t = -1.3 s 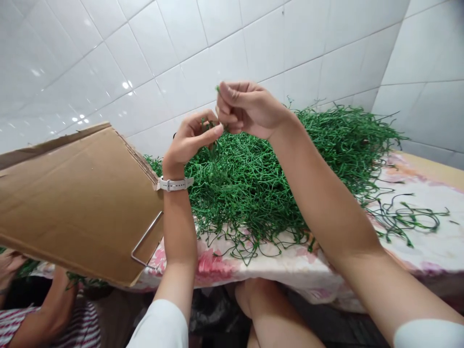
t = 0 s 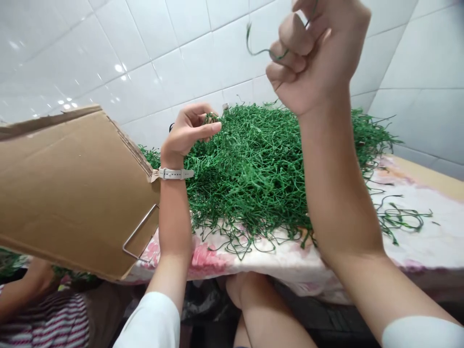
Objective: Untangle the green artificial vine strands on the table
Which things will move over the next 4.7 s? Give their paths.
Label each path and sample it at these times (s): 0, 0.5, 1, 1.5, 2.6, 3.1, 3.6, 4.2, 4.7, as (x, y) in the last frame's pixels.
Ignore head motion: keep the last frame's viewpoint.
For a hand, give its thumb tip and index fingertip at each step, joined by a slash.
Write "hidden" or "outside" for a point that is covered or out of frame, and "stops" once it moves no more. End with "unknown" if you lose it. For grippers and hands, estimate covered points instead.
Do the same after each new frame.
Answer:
small bunch of green vine strands: (214, 124) (219, 109) (210, 115) (192, 132) (211, 101) (203, 101) (200, 103) (210, 108) (203, 113)
left hand: (224, 129)/(214, 125) (220, 103)/(213, 110) (222, 102)/(202, 120) (168, 88)/(183, 115) (208, 78)/(206, 78) (197, 74)/(195, 95) (197, 75)/(197, 90) (218, 91)/(211, 104) (185, 88)/(197, 125)
right hand: outside/(294, 16) (223, 100)/(234, 114) (218, 93)/(236, 111) (233, 32)/(239, 87) (199, 112)/(226, 110) (204, 104)/(223, 96) (198, 92)/(217, 76) (203, 80)/(226, 104) (219, 54)/(236, 86)

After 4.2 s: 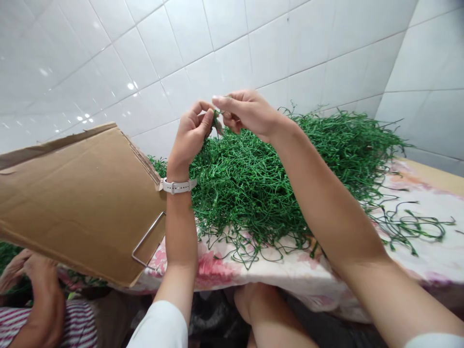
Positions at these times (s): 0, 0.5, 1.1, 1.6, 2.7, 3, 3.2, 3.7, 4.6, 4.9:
small bunch of green vine strands: (214, 122) (207, 128) (203, 135) (201, 138) (216, 138) (220, 121) (223, 125) (228, 126) (232, 120) (233, 117)
left hand: (220, 106)/(214, 118) (191, 109)/(202, 138) (179, 104)/(198, 132) (185, 120)/(191, 137) (233, 126)/(213, 147) (233, 116)/(221, 146) (235, 112)/(232, 139) (242, 122)/(218, 140) (248, 134)/(237, 141) (256, 96)/(224, 130)
right hand: (207, 99)/(228, 118) (219, 81)/(236, 104) (230, 67)/(237, 99) (242, 51)/(233, 94) (215, 74)/(241, 97) (239, 52)/(257, 81) (258, 49)/(275, 66) (253, 79)/(264, 98) (241, 76)/(263, 81) (273, 25)/(288, 63)

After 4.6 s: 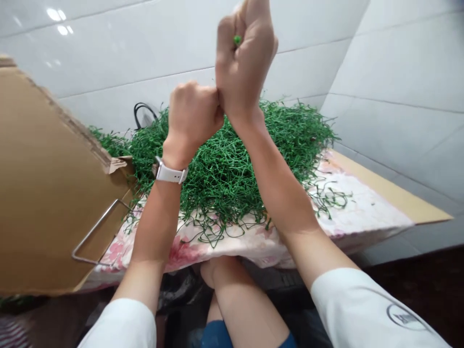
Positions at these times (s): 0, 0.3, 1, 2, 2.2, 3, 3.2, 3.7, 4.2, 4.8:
small bunch of green vine strands: (204, 84) (206, 80) (185, 88) (190, 91) (195, 83) (205, 76) (208, 80) (207, 87) (186, 94) (188, 89)
left hand: (221, 108)/(209, 113) (235, 52)/(194, 93) (173, 37)/(202, 87) (197, 67)/(191, 69) (202, 69)/(194, 65) (213, 67)/(203, 65) (218, 75)/(207, 61) (217, 92)/(212, 78) unknown
right hand: (218, 17)/(244, 32) outside/(274, 15) (258, 29)/(248, 62) (193, 16)/(205, 31) unknown

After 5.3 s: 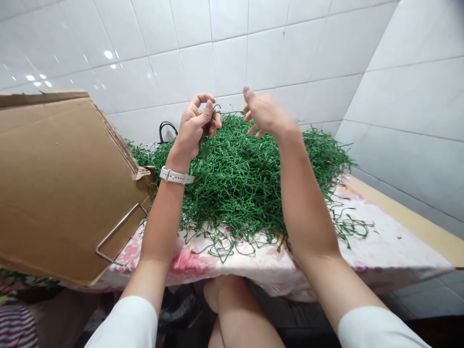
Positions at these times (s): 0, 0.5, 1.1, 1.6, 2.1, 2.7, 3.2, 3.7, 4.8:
small bunch of green vine strands: (209, 124) (217, 113) (234, 121) (222, 137) (221, 119) (218, 108) (207, 114) (167, 115) (202, 231)
left hand: (217, 97)/(214, 104) (215, 100)/(208, 94) (254, 115)/(229, 137) (243, 113)/(220, 141) (227, 100)/(219, 127) (221, 98)/(216, 111) (207, 101)/(204, 105) (160, 90)/(159, 97) (198, 194)/(198, 204)
right hand: (238, 84)/(242, 117) (227, 67)/(211, 103) (274, 38)/(236, 68) (283, 58)/(267, 94) (247, 66)/(238, 111) (215, 85)/(229, 107) (211, 118)/(218, 124) (241, 116)/(250, 120) (199, 218)/(204, 194)

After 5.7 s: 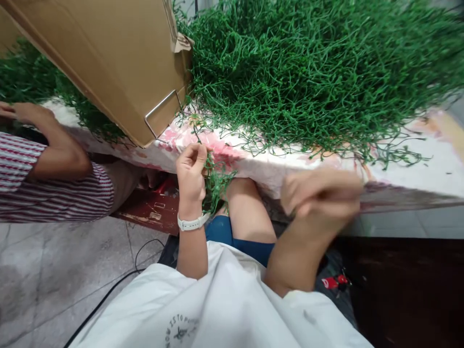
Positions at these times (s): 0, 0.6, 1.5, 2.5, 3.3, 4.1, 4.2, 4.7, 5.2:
small bunch of green vine strands: (213, 182) (236, 187) (236, 187) (258, 184) (261, 183) (255, 185) (257, 184) (245, 190) (223, 191)
left hand: (208, 144)/(206, 152) (241, 154)/(243, 161) (202, 147)/(198, 157) (276, 174)/(265, 174) (270, 175)/(264, 181) (269, 166)/(262, 171) (271, 169)/(265, 170) (264, 169)/(257, 166) (238, 157)/(234, 167)
right hand: (306, 200)/(299, 198) (238, 183)/(240, 195) (301, 171)/(274, 196) (288, 165)/(277, 182) (280, 164)/(275, 181) (284, 155)/(271, 173) (280, 157)/(270, 177) (271, 166)/(267, 183) outside/(352, 22)

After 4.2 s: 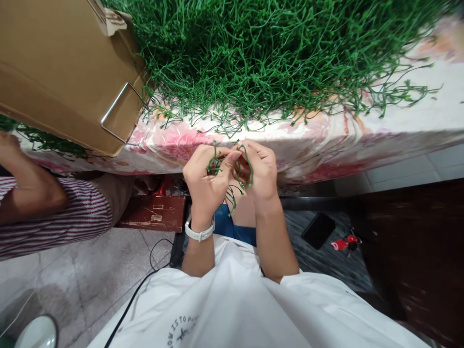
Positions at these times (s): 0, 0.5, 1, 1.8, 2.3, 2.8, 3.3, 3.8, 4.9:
small bunch of green vine strands: (226, 174) (217, 183) (193, 190) (211, 177) (241, 149) (211, 144) (224, 153) (238, 144) (186, 194)
left hand: (237, 154)/(234, 156) (230, 156)/(226, 153) (197, 150)/(202, 160) (141, 124)/(182, 138) (235, 156)/(232, 137) (211, 137)/(199, 136) (212, 143)/(215, 146) (229, 144)/(231, 137) (188, 152)/(189, 182)
right hand: (240, 140)/(241, 162) (237, 151)/(240, 169) outside (202, 172)/(208, 169) (244, 135)/(246, 135) (226, 155)/(221, 139) (250, 136)/(250, 147) (238, 146)/(238, 150) (269, 136)/(266, 153)

